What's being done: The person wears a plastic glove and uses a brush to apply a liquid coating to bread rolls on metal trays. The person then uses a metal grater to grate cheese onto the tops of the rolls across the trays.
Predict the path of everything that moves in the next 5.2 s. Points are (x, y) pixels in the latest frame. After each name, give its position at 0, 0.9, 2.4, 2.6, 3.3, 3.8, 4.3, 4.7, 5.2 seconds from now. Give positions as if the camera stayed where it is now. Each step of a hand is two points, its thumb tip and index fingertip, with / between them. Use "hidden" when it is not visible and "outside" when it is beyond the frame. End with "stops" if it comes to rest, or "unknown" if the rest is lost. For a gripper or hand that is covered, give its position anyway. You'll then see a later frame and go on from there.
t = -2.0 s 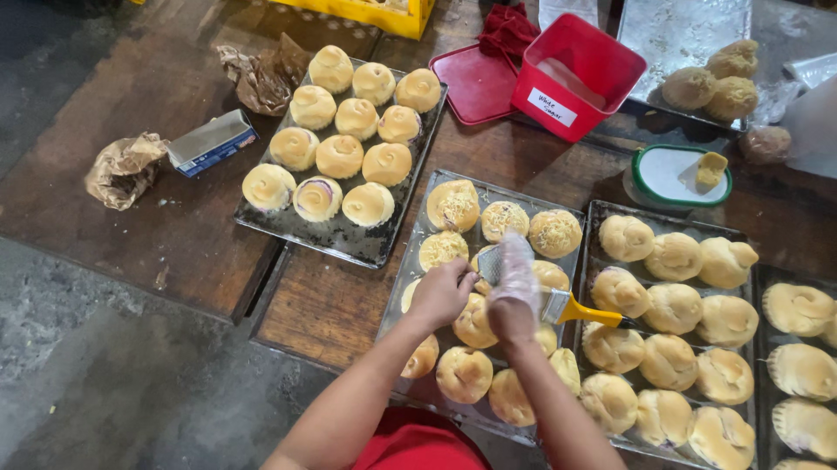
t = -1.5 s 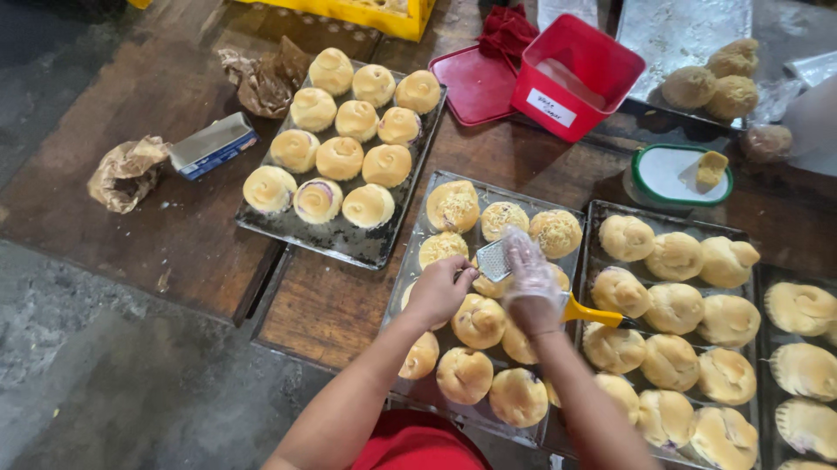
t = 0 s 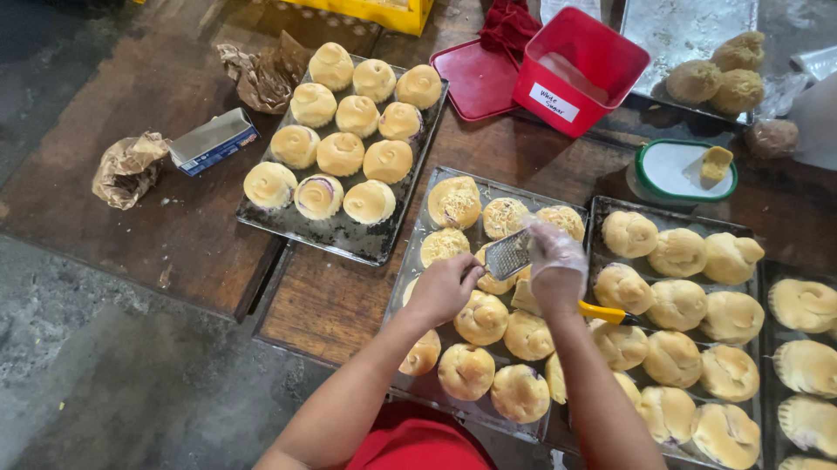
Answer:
small metal grater: (507, 255) (499, 265) (498, 256) (509, 246) (489, 244) (494, 249) (508, 254) (481, 245) (515, 267)
yellow-handled pastry brush: (583, 308) (583, 308) (583, 308) (583, 308) (558, 297) (737, 353) (812, 367) (778, 365) (778, 365)
block of yellow cheese: (556, 379) (556, 379) (556, 379) (556, 379) (556, 379) (556, 379) (556, 379) (558, 369) (601, 345)
left hand: (480, 270)/(476, 269) (480, 277)/(475, 278) (479, 267)/(476, 267) (476, 262)/(471, 261) (452, 262)/(451, 262) (459, 270)/(462, 274) (480, 288)/(481, 291) (456, 283)/(459, 285) (482, 293)/(481, 294)
right hand: (532, 240)/(528, 226) (522, 276)/(510, 247) (525, 272)/(518, 235) (574, 263)/(600, 228) (580, 306)/(579, 305) (719, 383)/(746, 373) (801, 397)/(824, 390) (572, 389)/(569, 336) (577, 369)/(575, 342)

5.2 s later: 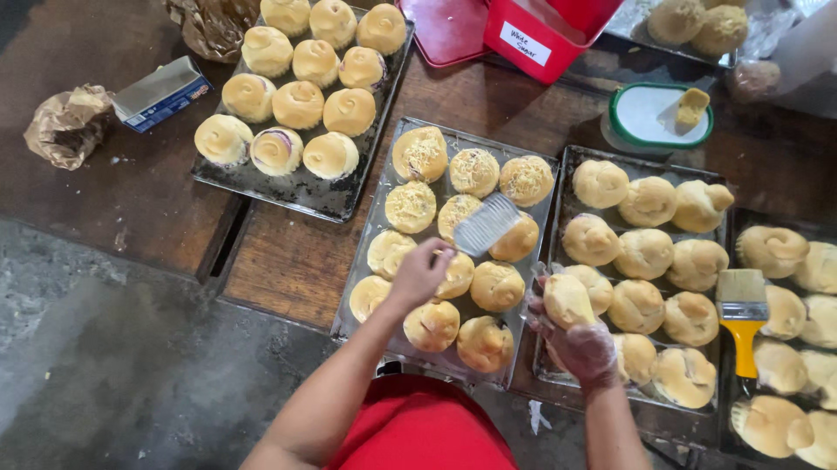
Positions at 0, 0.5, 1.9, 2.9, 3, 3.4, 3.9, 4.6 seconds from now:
small metal grater: (485, 225) (520, 235) (513, 225) (516, 228) (519, 227) (515, 228) (513, 233) (520, 224)
block of yellow cheese: (569, 300) (540, 260) (530, 229) (548, 212) (557, 203) (550, 200) (547, 219) (563, 204)
left hand: (451, 251)/(451, 252) (492, 256)/(488, 256) (501, 242)/(496, 245) (497, 246)/(492, 248) stops
right hand: (544, 323)/(543, 298) (530, 279)/(540, 238) (515, 236)/(534, 207) (524, 224)/(545, 196) (532, 216)/(557, 187) (527, 212)/(545, 186) (534, 223)/(563, 195) (524, 215)/(559, 193)

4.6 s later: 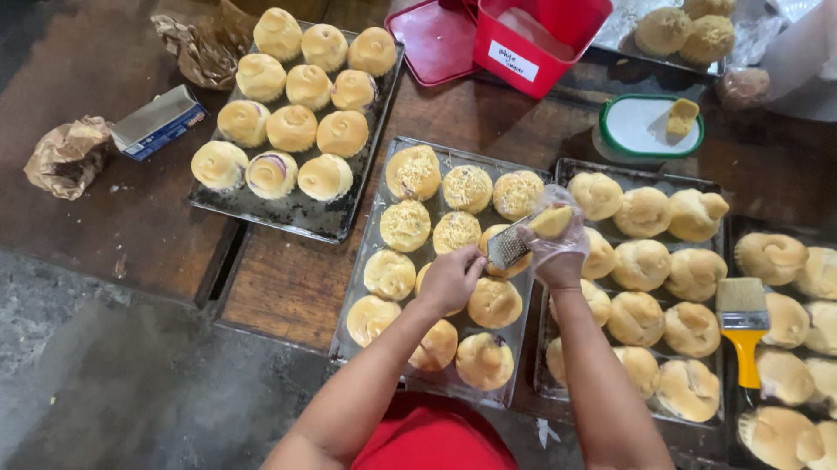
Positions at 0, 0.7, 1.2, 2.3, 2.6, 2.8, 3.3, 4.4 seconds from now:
small metal grater: (509, 244) (501, 248) (517, 233) (477, 331) (484, 324) (472, 333) (492, 328) (479, 315)
block of yellow cheese: (551, 222) (531, 238) (558, 234) (495, 327) (527, 282) (496, 323) (546, 312) (501, 319)
left hand: (483, 263)/(480, 264) (482, 257)/(478, 258) (490, 245)/(486, 245) (461, 345)/(460, 343) (459, 345)/(457, 342) (463, 346)/(460, 343) (466, 345)/(462, 343) (463, 336)/(461, 333)
right hand: (513, 235)/(546, 212) (511, 244)/(548, 215) (525, 235)/(561, 217) (477, 335)/(507, 304) (493, 298)/(530, 272) (476, 330)/(511, 300) (502, 320)/(553, 297) (480, 328)/(520, 301)

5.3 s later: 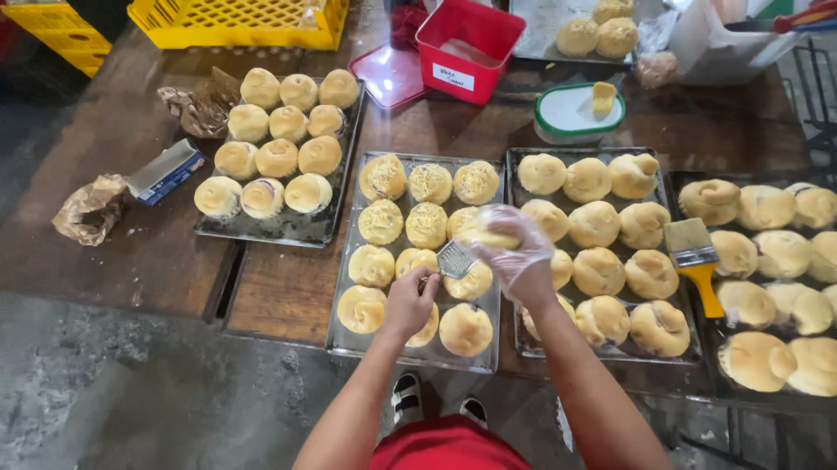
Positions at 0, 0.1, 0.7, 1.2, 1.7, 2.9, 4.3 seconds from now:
small metal grater: (456, 257) (453, 265) (461, 274) (461, 254) (439, 285) (385, 273) (385, 249)
block of yellow cheese: (488, 234) (474, 259) (483, 264) (508, 238) (464, 281) (416, 254) (400, 230)
left hand: (438, 278)/(435, 279) (442, 283)/(439, 283) (441, 296)/(438, 295) (435, 281)/(433, 281) (420, 289)/(419, 290) (365, 294)/(365, 294) (357, 279)/(359, 281)
right hand: (474, 253)/(488, 236) (463, 274)/(479, 253) (471, 274)/(479, 242) (526, 228)/(516, 218) (452, 277)/(457, 257) (403, 268)/(400, 249) (392, 225)/(394, 207)

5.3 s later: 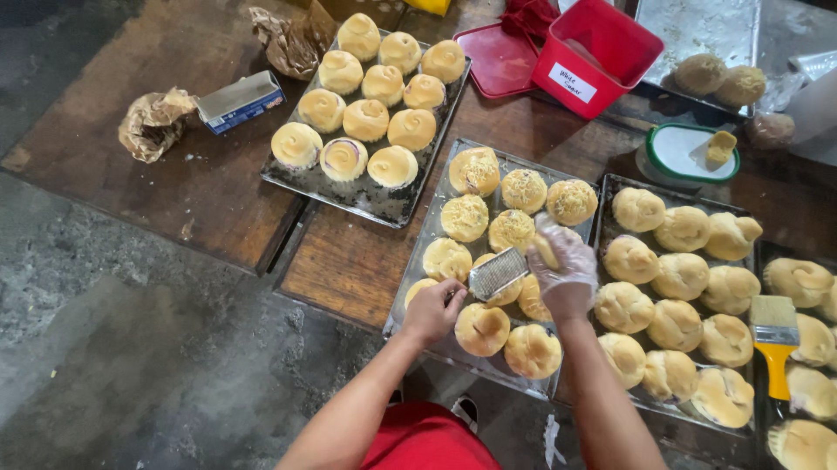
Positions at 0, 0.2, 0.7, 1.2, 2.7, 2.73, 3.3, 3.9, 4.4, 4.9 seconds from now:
small metal grater: (498, 273) (484, 274) (495, 258) (480, 275) (464, 237) (457, 237) (427, 238) (432, 237) (447, 221) (422, 234)
block of yellow cheese: (545, 252) (501, 269) (536, 255) (502, 273) (439, 254) (444, 251) (459, 233) (467, 222) (490, 212) (445, 224)
left hand: (465, 292)/(463, 292) (467, 284)/(465, 284) (464, 278)/(462, 278) (465, 285)/(463, 284) (421, 256)/(422, 255) (416, 255)/(418, 254) (406, 246)/(407, 246) (402, 244)/(404, 245) (408, 234)/(410, 234) (401, 242)/(404, 240)
right hand: (530, 250)/(542, 233) (501, 269)/(507, 248) (515, 260)/(528, 242) (494, 264)/(503, 250) (435, 252)/(450, 238) (434, 248)/(448, 236) (447, 234)/(464, 218) (453, 217)/(476, 206) (476, 214)/(493, 205) (433, 224)/(453, 207)

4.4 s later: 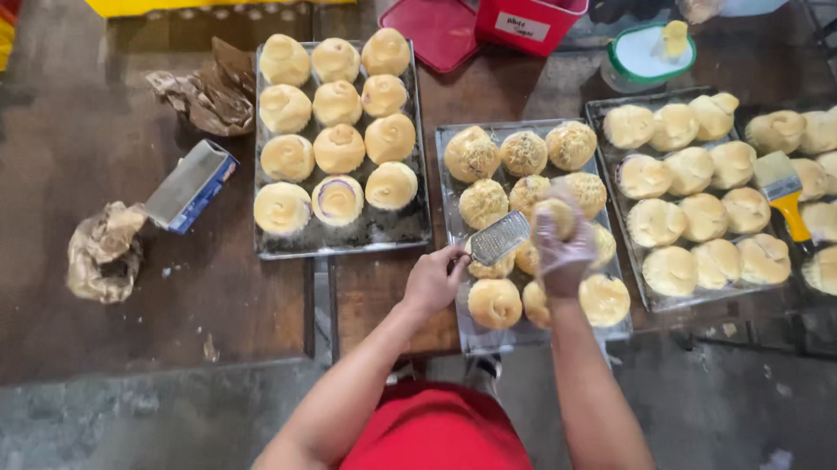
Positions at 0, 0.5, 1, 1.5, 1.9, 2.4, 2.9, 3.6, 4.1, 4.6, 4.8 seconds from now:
small metal grater: (500, 238) (477, 259) (494, 257) (487, 315) (486, 322) (484, 325) (483, 320) (482, 327) (483, 320) (514, 300) (497, 318)
block of yellow cheese: (553, 219) (497, 241) (536, 248) (513, 296) (501, 312) (500, 308) (500, 307) (499, 318) (505, 314) (610, 303) (518, 321)
left hand: (468, 266)/(465, 264) (461, 276)/(460, 271) (463, 290)/(461, 289) (467, 327)/(468, 326) (470, 331)/(469, 329) (469, 330)/(469, 327) (471, 325)/(471, 322) (467, 334)/(468, 330) (465, 332)/(465, 330) (469, 325)/(467, 320) (477, 329)/(475, 324)
right hand: (541, 226)/(551, 211) (483, 245)/(498, 222) (524, 256)/(528, 243) (500, 294)/(516, 272) (488, 306)/(502, 284) (485, 303)/(501, 280) (501, 304)/(519, 285) (486, 316)/(501, 295) (499, 315)/(522, 298) (608, 305)/(605, 284) (512, 322)/(525, 297)

